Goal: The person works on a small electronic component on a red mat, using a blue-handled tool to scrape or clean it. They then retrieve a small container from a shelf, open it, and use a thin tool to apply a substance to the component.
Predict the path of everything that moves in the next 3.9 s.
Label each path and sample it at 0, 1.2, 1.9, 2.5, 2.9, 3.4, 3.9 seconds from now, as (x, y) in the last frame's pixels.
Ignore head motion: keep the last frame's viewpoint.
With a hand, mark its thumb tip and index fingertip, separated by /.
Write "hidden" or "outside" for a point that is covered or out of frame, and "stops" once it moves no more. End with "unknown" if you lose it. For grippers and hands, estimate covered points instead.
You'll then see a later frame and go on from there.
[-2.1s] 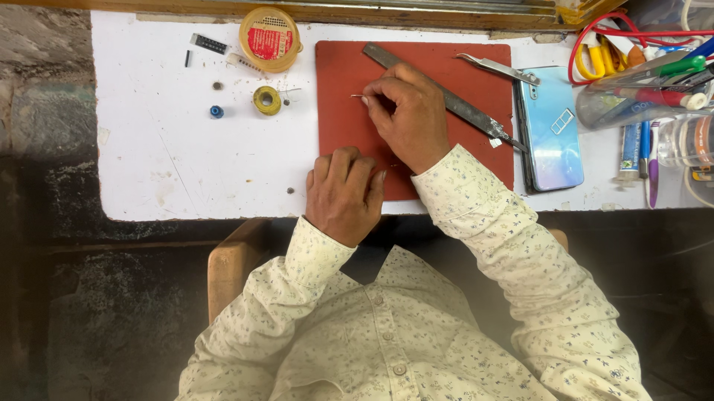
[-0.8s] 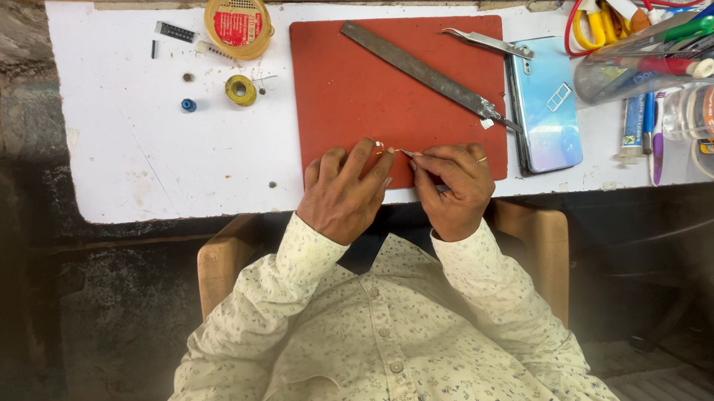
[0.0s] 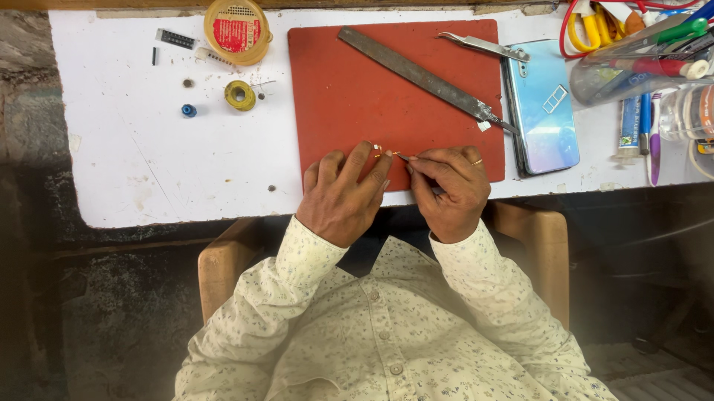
small scalpel blade: (406, 158) (407, 157) (408, 157) (434, 143) (435, 140) (438, 138) (439, 132)
left hand: (383, 185)/(385, 155) (382, 185)/(385, 156) (381, 185)/(385, 155) (380, 184)/(384, 153) (377, 181)/(377, 149) (269, 148)/(259, 152) (297, 152)/(285, 154)
right hand: (414, 162)/(413, 160) (415, 161)/(416, 159) (418, 160)/(417, 159) (439, 152)/(445, 144) (441, 148)/(446, 138) (445, 143)/(453, 137) (445, 150)/(454, 131)

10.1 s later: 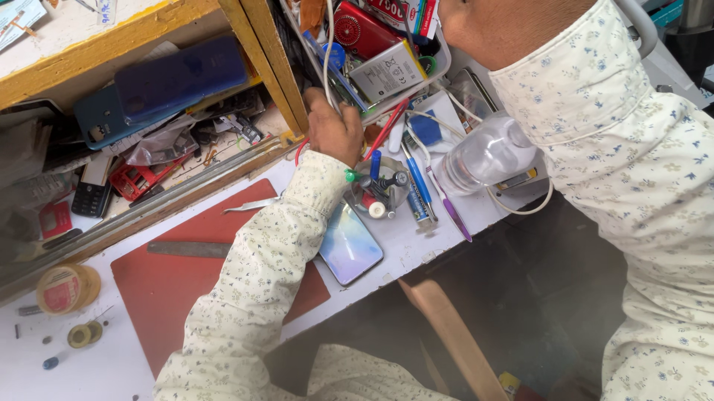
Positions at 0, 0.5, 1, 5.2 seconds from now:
left hand: (344, 104)/(327, 97) (344, 102)/(323, 89) (346, 97)/(325, 84) (361, 42)/(335, 43)

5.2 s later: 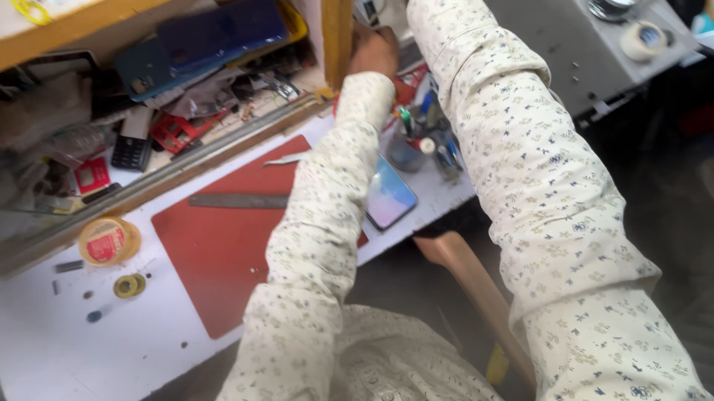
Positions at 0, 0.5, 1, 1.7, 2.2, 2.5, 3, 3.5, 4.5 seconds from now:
small scalpel blade: hidden (306, 237) (306, 237) (306, 237) (306, 237) (306, 237) (306, 237) (308, 234) (232, 309)
small paste jar with orange and blue label: hidden hidden (444, 280) (261, 372) (190, 397) (154, 394) (134, 366) (194, 334) (228, 298)
small silver jar cap: hidden hidden hidden (276, 363) outside (152, 400) (145, 373) (140, 351) (140, 351)
left hand: (389, 6)/(361, 10) (350, 81)/(359, 66) (276, 354)/(261, 326) (254, 382)/(266, 349) (160, 367)/(204, 370) (120, 386)/(159, 378) (99, 390)/(123, 356) (174, 338)/(180, 320) (195, 296)/(227, 287)

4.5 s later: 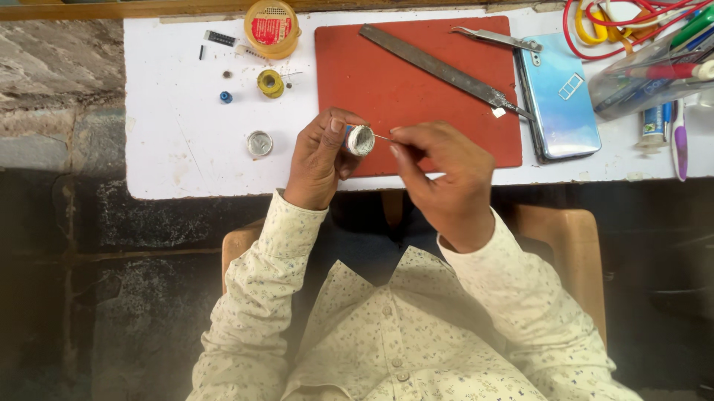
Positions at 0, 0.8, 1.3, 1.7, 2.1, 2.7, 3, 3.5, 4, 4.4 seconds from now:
small scalpel blade: (384, 138) (380, 137) (379, 141) (390, 140) (399, 139) (387, 145) (381, 149) (398, 142) (404, 145) (444, 147)
small paste jar with orange and blue label: (358, 139) (362, 139) (364, 139) (368, 141) (363, 134) (363, 147) (369, 147) (368, 142) (358, 124) (283, 128)
left hand: (335, 117)/(359, 130) (339, 117)/(362, 129) (344, 118)/(364, 127) (351, 121)/(369, 129) (342, 113)/(370, 122) (348, 124)/(367, 131) (354, 124)/(371, 132) (347, 118)/(371, 130) (349, 128)/(359, 106) (298, 141)/(280, 119)
right hand: (399, 148)/(402, 135) (394, 141)/(387, 133) (394, 145)/(391, 135) (390, 149)/(380, 138) (416, 142)/(410, 137) (386, 156)/(374, 145) (390, 155)/(384, 148) (416, 148)/(412, 141) (423, 151)/(423, 144) (453, 158)/(457, 154)

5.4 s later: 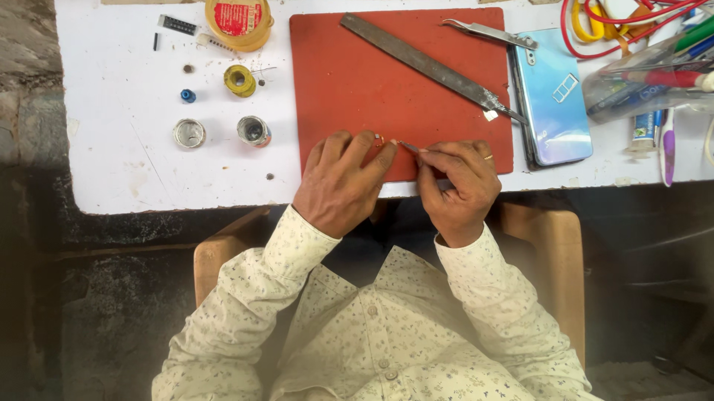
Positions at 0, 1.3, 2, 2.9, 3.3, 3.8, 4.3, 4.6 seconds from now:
small scalpel blade: (412, 148) (412, 147) (411, 147) (410, 148) (413, 147) (434, 145) (355, 155) (266, 130)
left hand: (379, 169)/(391, 140) (378, 171)/(389, 141) (378, 171)/(389, 141) (377, 171)/(389, 141) (377, 173)/(388, 142) (380, 166)/(389, 137) (293, 146)/(216, 119) (278, 135)/(209, 94)
right hand: (426, 155)/(424, 155) (423, 155)/(420, 153) (424, 156)/(421, 153) (426, 157)/(422, 153) (428, 154)/(424, 153) (446, 156)/(453, 149) (371, 167)/(375, 155) (285, 139)/(279, 135)

